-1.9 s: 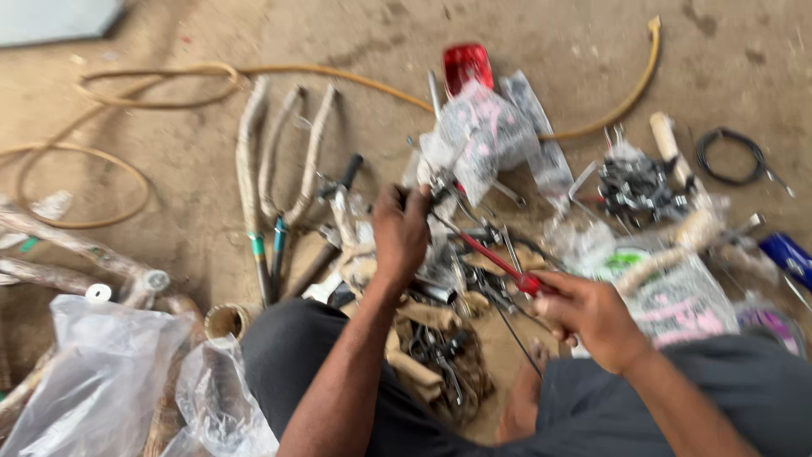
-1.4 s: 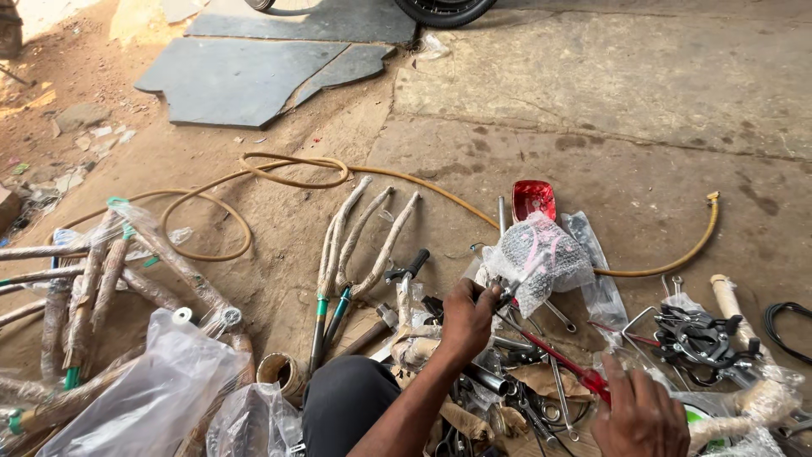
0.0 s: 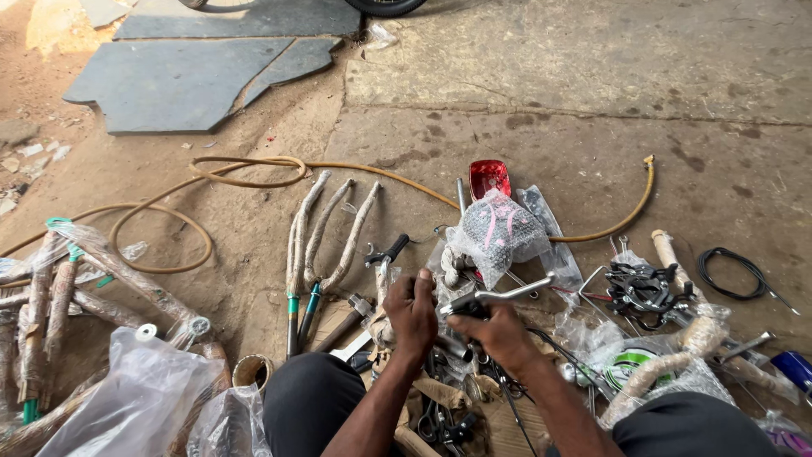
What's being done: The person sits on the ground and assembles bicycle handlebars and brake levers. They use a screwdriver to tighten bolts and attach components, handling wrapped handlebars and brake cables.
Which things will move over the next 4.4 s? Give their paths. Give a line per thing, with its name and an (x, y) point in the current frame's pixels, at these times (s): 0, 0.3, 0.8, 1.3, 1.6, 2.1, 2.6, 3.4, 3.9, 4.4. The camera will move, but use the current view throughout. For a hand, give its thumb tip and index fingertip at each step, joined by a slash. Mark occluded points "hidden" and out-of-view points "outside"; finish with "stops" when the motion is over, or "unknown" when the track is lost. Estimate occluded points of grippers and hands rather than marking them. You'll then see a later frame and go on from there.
wrapped handlebar with chrome ends and fittings: (382, 328) (386, 327) (389, 326) (400, 324) (400, 324) (407, 323) stops
black and silver brake lever: (488, 300) (493, 303) (514, 309) (508, 310) (517, 344) (535, 338) (477, 313) (476, 302) (491, 304) (480, 292)
left hand: (427, 274)/(428, 297) (449, 285)/(448, 290) (469, 358)/(454, 341) (468, 346)/(474, 332) (479, 350)/(484, 329) (466, 339)/(468, 333) (462, 333)/(451, 336) (464, 328)/(456, 325) (463, 337)/(467, 324) (462, 326)/(458, 320)
right hand: (452, 320)/(457, 316) (460, 323)/(465, 317) (495, 329)/(501, 339) (487, 332)/(488, 338) (489, 347)/(489, 336) (501, 356)/(508, 339) (454, 335)/(489, 336) (449, 381)/(441, 376) (422, 353)/(424, 332) (529, 322)/(523, 307)

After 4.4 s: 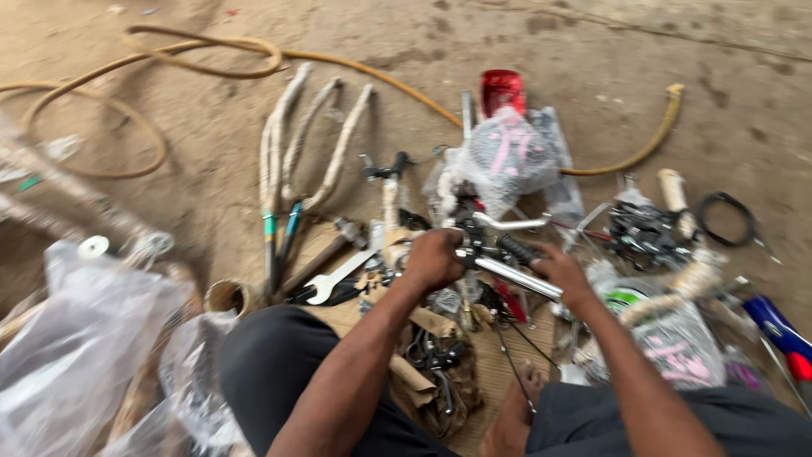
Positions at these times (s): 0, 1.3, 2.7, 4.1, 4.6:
wrapped handlebar with chrome ends and fittings: (398, 248) (395, 247) (399, 247) (380, 226) (475, 221)
black and silver brake lever: (485, 225) (477, 229) (483, 246) (317, 145) (366, 122)
black rubber handlebar grip: (518, 249) (581, 325) (527, 294) (353, 202) (315, 185)
left hand: (461, 259)/(457, 253) (463, 255)/(458, 254) (458, 272)/(457, 266) (345, 189)/(345, 178) (370, 156)/(397, 171)
right hand: (531, 260)/(525, 243) (592, 343)/(581, 311) (533, 276)/(510, 278) (571, 279)/(571, 264) (661, 268)/(670, 256)

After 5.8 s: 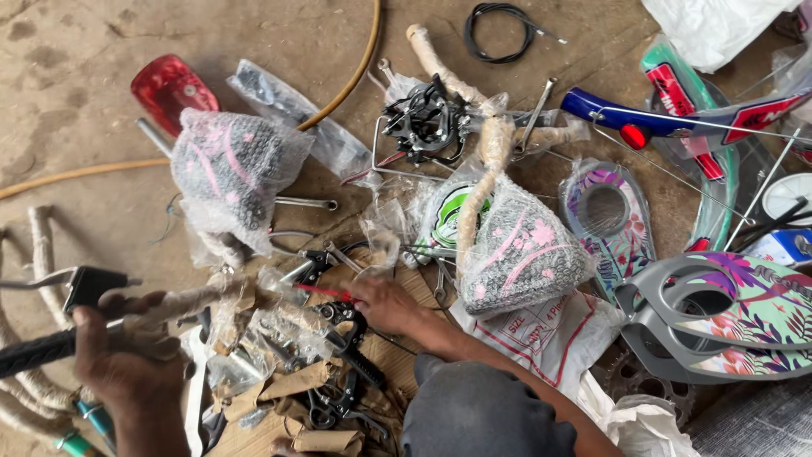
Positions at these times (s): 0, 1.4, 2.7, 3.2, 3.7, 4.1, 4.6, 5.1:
wrapped handlebar with chrome ends and fittings: (239, 294) (232, 295) (228, 306) (229, 302) (230, 304) (240, 308) (225, 321) (215, 322)
black and silver brake lever: (84, 282) (68, 278) (68, 306) (64, 309) (68, 301) (88, 310) (88, 308) (101, 280)
black rubber handlebar grip: (35, 353) (21, 351) outside outside outside outside (20, 387) (46, 340)
bubble-wrapped saddle with pink markings: (520, 254) (626, 228) (586, 240) stops
green and white chain guard in plastic: (457, 216) (457, 216) (521, 203) (531, 172) stops
green and white chain guard in plastic: hidden hidden (455, 216) (456, 215) (476, 196) stops
left hand: (80, 317)/(122, 307) (58, 306)/(102, 294) (56, 344)/(107, 319) (50, 346)/(108, 325) (55, 345)/(109, 319) (30, 369)/(101, 323) (44, 359)/(94, 329) (140, 305)/(145, 306)
right hand: (355, 300)/(341, 283) (545, 229)/(540, 209) (475, 220)/(462, 210) (456, 229)/(465, 197) (474, 205)/(486, 183) (432, 225)/(428, 220) (442, 217)/(440, 214) (465, 66)/(459, 50)

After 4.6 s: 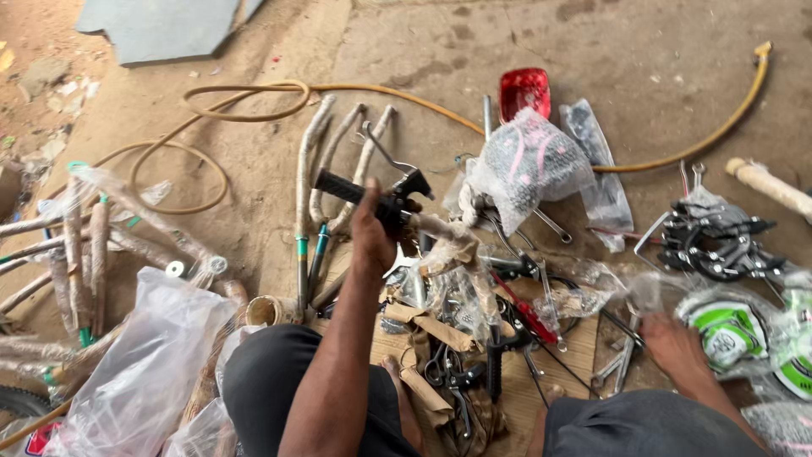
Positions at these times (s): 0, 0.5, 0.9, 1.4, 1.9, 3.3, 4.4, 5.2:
black and silver brake lever: (406, 178) (431, 168) (432, 169) (439, 166) (447, 164) (460, 163) (450, 158) (439, 165)
black rubber handlebar grip: (348, 190) (378, 177) (384, 179) (395, 177) (406, 173) (418, 172) (407, 171) (395, 177)
red Y-shaped wrench: hidden outside (515, 199) (461, 200) (468, 189) (467, 196) (448, 205) (448, 197)
left hand: (372, 186)/(393, 191) (432, 198)/(431, 201) (439, 197)/(434, 211) (448, 195)/(443, 207) (458, 192)/(449, 201) (466, 192)/(457, 191) (454, 191)/(449, 188) (441, 195)/(433, 197)
right hand: (645, 322)/(643, 317) outside (495, 205)/(496, 197) (462, 202)/(469, 192) (468, 189)/(460, 184) (451, 233)/(466, 252) (453, 222)/(463, 203) (438, 212)/(459, 190)

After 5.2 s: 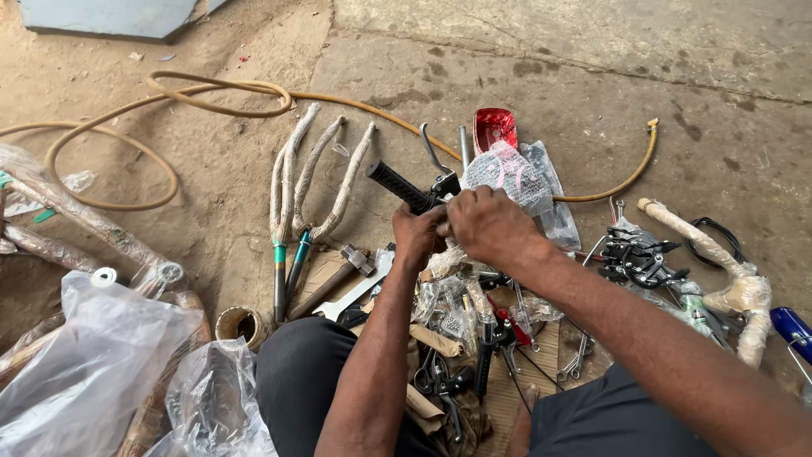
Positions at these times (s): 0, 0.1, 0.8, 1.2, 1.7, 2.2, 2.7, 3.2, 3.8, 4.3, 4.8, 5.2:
wrapped handlebar with chrome ends and fittings: (449, 261) (449, 260) (451, 261) (451, 257) (443, 259) (447, 259) (445, 258) (446, 260) (429, 207) (427, 200) stops
black and silver brake lever: (444, 179) (445, 178) (444, 178) (445, 180) (441, 178) (443, 180) (439, 178) (427, 180) (409, 104) (400, 97) (378, 103) (384, 103)
black rubber handlebar grip: (400, 187) (400, 186) (397, 185) (400, 185) (395, 184) (398, 184) (394, 182) (377, 185) (368, 96) (360, 94) (334, 107) (340, 105)
red Y-shaped wrench: (459, 207) (459, 206) (451, 203) (461, 198) (462, 197) (449, 211) hidden hidden hidden (520, 283) (510, 281) (504, 278)
left hand: (444, 207)/(435, 209) (447, 204)/(438, 209) (445, 207)/(437, 191) (446, 203)/(444, 214) (440, 206)/(438, 209) (444, 205)/(441, 209) (440, 201)/(435, 206) (428, 204)/(420, 210) (475, 307)/(462, 299) (479, 297)/(470, 282) (499, 282)/(488, 280) (501, 285)/(488, 282)
right hand: (450, 221)/(469, 202) (456, 189)/(464, 207) (449, 223)/(464, 209) (446, 208)/(470, 196) (456, 176)/(460, 158) (444, 210)/(455, 211) (451, 198)/(461, 196) (482, 309)/(499, 302) (476, 272)/(476, 290) (510, 280)/(517, 250) (510, 286)/(512, 273) (503, 283)/(505, 274)

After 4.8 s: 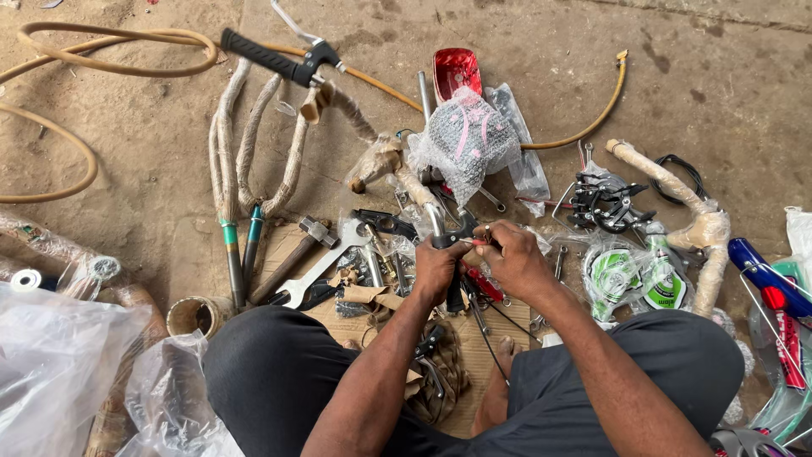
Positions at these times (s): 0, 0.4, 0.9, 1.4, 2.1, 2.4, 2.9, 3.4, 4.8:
black rubber handlebar grip: (265, 58) (272, 55) (276, 55) (266, 58) (264, 63) (249, 63) (270, 51) (278, 48) (255, 45)
red Y-shaped wrench: (480, 241) (473, 238) (463, 235) (469, 236) (467, 246) (458, 240) (465, 238) (474, 224) (461, 235)
left hand: (468, 242)/(457, 240) (470, 245)/(458, 242) (468, 247)/(458, 244) (469, 243)/(459, 240) (466, 245)/(458, 242) (455, 247)/(448, 238) (459, 243)/(452, 237) (460, 230)/(456, 234) (449, 234)/(445, 230)
right hand: (479, 247)/(481, 233) (473, 244)/(474, 234) (469, 249)/(462, 247) (506, 235)/(482, 213) (485, 278)/(483, 280) (490, 232)/(462, 222) (436, 221)/(465, 248) (473, 188)/(507, 176) (457, 254)/(452, 226)

